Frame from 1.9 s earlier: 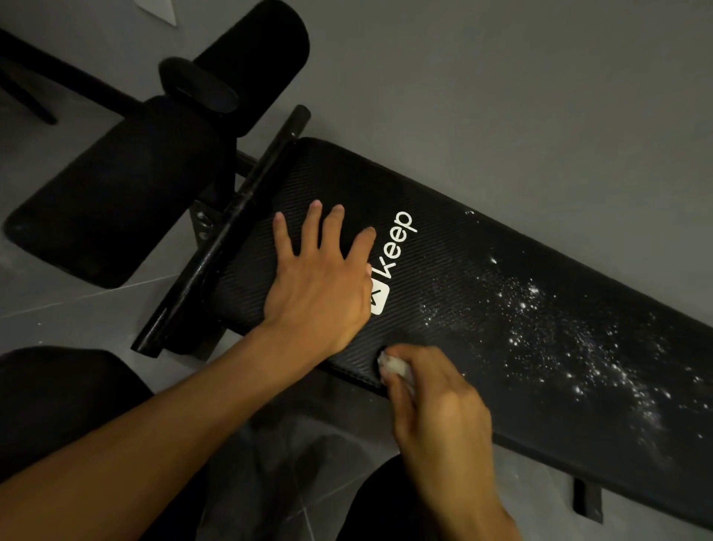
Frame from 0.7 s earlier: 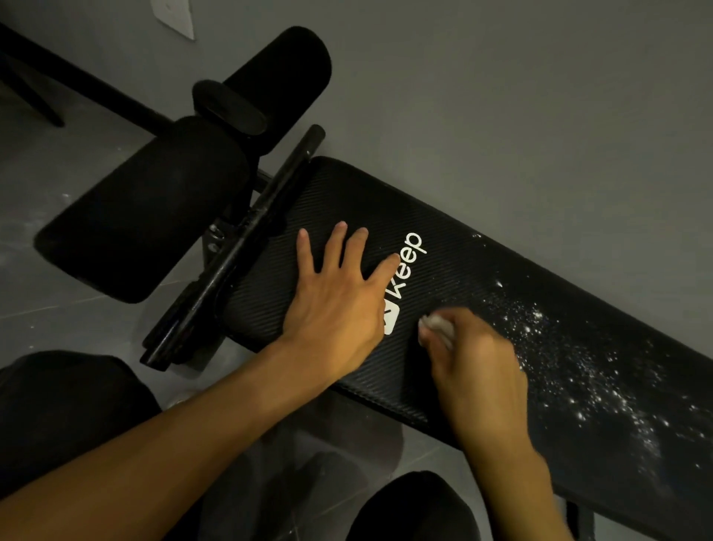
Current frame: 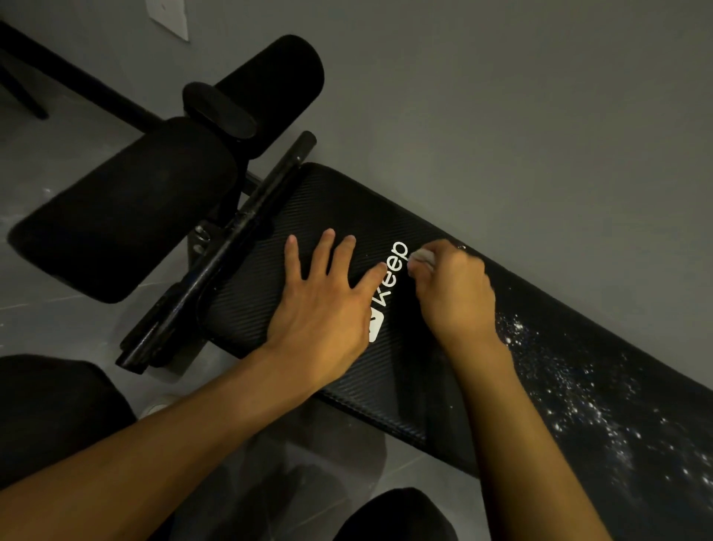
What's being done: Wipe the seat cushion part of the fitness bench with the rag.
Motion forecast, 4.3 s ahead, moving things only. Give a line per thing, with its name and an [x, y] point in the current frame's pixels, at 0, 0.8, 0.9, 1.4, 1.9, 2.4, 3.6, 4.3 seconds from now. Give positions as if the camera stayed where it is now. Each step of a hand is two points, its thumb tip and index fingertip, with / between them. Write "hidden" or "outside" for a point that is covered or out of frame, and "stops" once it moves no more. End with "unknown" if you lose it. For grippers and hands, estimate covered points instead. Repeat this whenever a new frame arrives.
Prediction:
small crumpled white rag: [422, 258] [386, 214] [379, 249] [382, 199] [411, 311] [424, 403] [441, 388] [450, 293]
left hand: [368, 309]/[380, 256] [372, 308]/[394, 262] [370, 310]/[399, 269] [371, 305]/[403, 265] [365, 309]/[384, 274] [387, 335]/[402, 310] [417, 347]/[422, 308] [417, 347]/[411, 296]
right hand: [410, 260]/[417, 257] [370, 221]/[368, 214] [365, 257]/[360, 252] [371, 202]/[369, 201] [396, 309]/[399, 304] [400, 402]/[420, 381] [425, 382]/[431, 375] [438, 290]/[444, 284]

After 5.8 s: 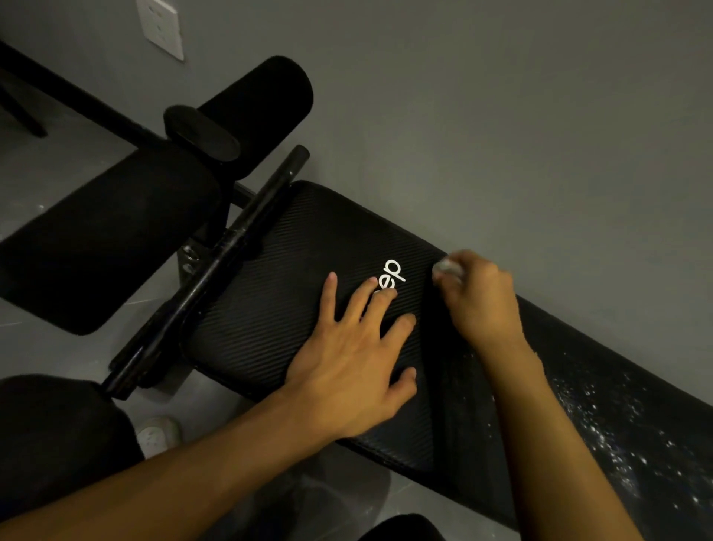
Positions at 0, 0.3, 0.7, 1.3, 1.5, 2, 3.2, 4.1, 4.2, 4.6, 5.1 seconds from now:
small crumpled white rag: [448, 269] [476, 260] [470, 255] [463, 253] [476, 271] [427, 353] [469, 478] [462, 395] [465, 356] [468, 355] [476, 318]
left hand: [410, 369]/[402, 315] [411, 369]/[402, 316] [410, 369]/[401, 316] [410, 366]/[402, 314] [410, 368]/[402, 315] [398, 356]/[401, 319] [427, 388]/[436, 355] [428, 386]/[428, 346] stops
right hand: [436, 270]/[437, 265] [465, 261]/[466, 258] [461, 256]/[459, 254] [455, 258]/[453, 256] [461, 269]/[457, 268] [418, 356]/[412, 348] [448, 474]/[457, 460] [447, 392]/[452, 383] [454, 356]/[460, 348] [453, 353]/[456, 344] [464, 314]/[468, 308]

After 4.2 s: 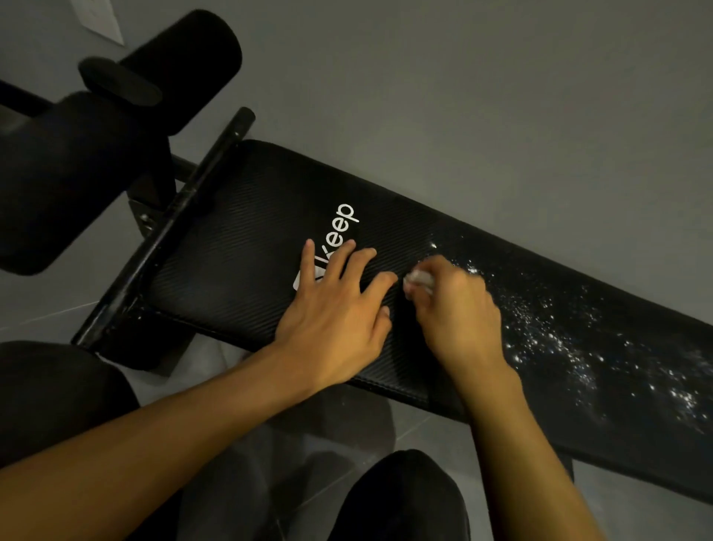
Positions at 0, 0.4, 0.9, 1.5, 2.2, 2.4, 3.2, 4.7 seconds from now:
small crumpled white rag: [419, 279] [421, 278] [428, 244] [437, 233] [421, 273] [414, 293] [416, 351] [468, 307]
left hand: [385, 309]/[388, 276] [384, 308]/[386, 275] [384, 310]/[386, 276] [385, 309]/[386, 276] [385, 308]/[386, 276] [386, 309]/[386, 276] [387, 310]/[385, 279] [398, 321]/[398, 297]
right hand: [408, 279]/[414, 273] [407, 277]/[410, 270] [415, 242]/[421, 237] [428, 234]/[434, 230] [408, 273]/[412, 269] [402, 294]/[404, 289] [400, 349]/[410, 342] [456, 304]/[466, 300]

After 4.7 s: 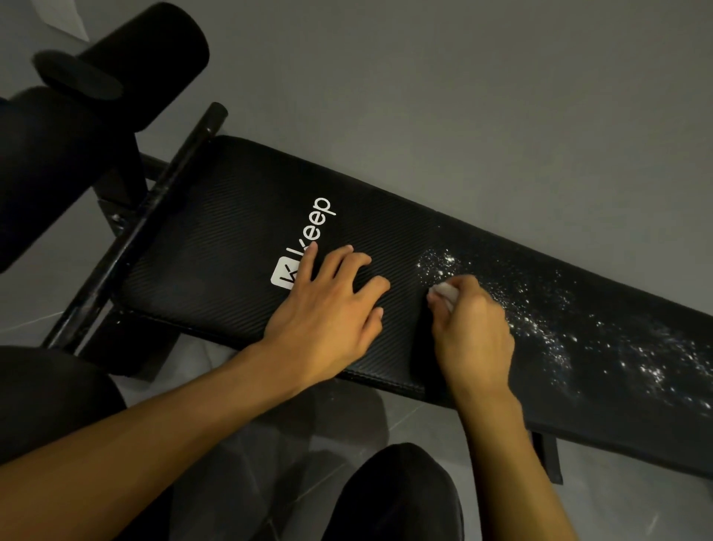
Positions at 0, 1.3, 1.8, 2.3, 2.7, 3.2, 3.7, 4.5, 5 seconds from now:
small crumpled white rag: [444, 293] [435, 247] [443, 229] [445, 201] [428, 309] [443, 327] [470, 366] [466, 309] [458, 265]
left hand: [376, 310]/[377, 286] [377, 308]/[378, 284] [377, 308]/[377, 284] [377, 309]/[378, 286] [377, 310]/[378, 288] [376, 312]/[372, 290] [426, 353]/[429, 324] [440, 348]/[438, 306] [440, 325]/[431, 297]
right hand: [432, 291]/[443, 286] [422, 246]/[433, 244] [433, 226]/[440, 228] [434, 204]/[437, 201] [412, 307]/[420, 302] [428, 328]/[434, 322] [454, 372]/[458, 357] [460, 308]/[464, 301] [451, 264]/[455, 258]

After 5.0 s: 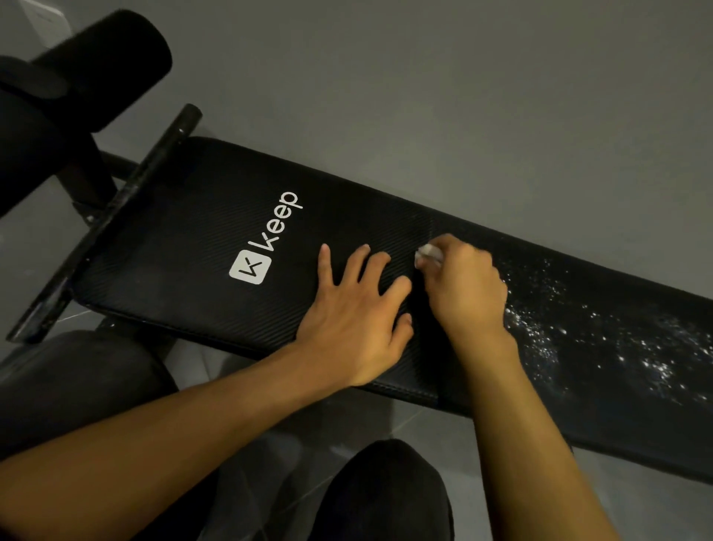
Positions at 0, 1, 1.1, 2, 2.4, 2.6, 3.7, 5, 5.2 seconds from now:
small crumpled white rag: [429, 254] [424, 258] [426, 277] [440, 298] [460, 334] [456, 371] [460, 321] [454, 269] [455, 219]
left hand: [406, 317]/[401, 289] [406, 315]/[401, 286] [406, 314]/[401, 283] [404, 316]/[398, 287] [406, 319]/[400, 289] [406, 323]/[404, 296] [412, 323]/[423, 286] stops
right hand: [421, 253]/[427, 247] [414, 260]/[417, 253] [410, 281]/[412, 271] [426, 295]/[431, 290] [446, 335]/[450, 323] [437, 369]/[441, 359] [444, 318]/[452, 310] [440, 266]/[449, 263] [452, 222]/[460, 225]

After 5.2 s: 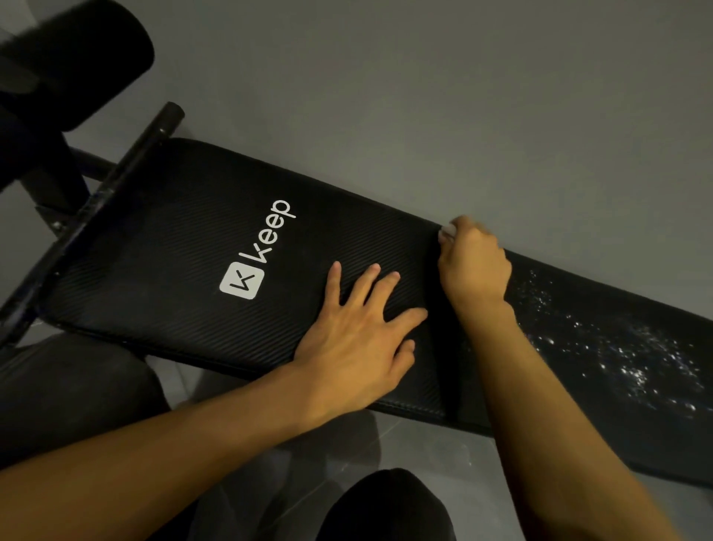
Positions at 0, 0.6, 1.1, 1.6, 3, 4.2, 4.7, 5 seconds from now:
small crumpled white rag: [448, 231] [484, 336] [465, 324] [474, 363] [480, 317] [466, 250] [467, 268] [461, 245]
left hand: [410, 338]/[422, 301] [418, 361]/[435, 332] [421, 352]/[443, 328] [425, 350]/[440, 329] [447, 348]/[460, 331] [450, 339]/[463, 315] stops
right hand: [446, 234]/[452, 237] [476, 333]/[481, 330] [457, 322]/[457, 320] [457, 365]/[465, 353] [467, 321]/[475, 313] [459, 250]/[463, 244] [464, 260]/[465, 255] [452, 248]/[451, 237]

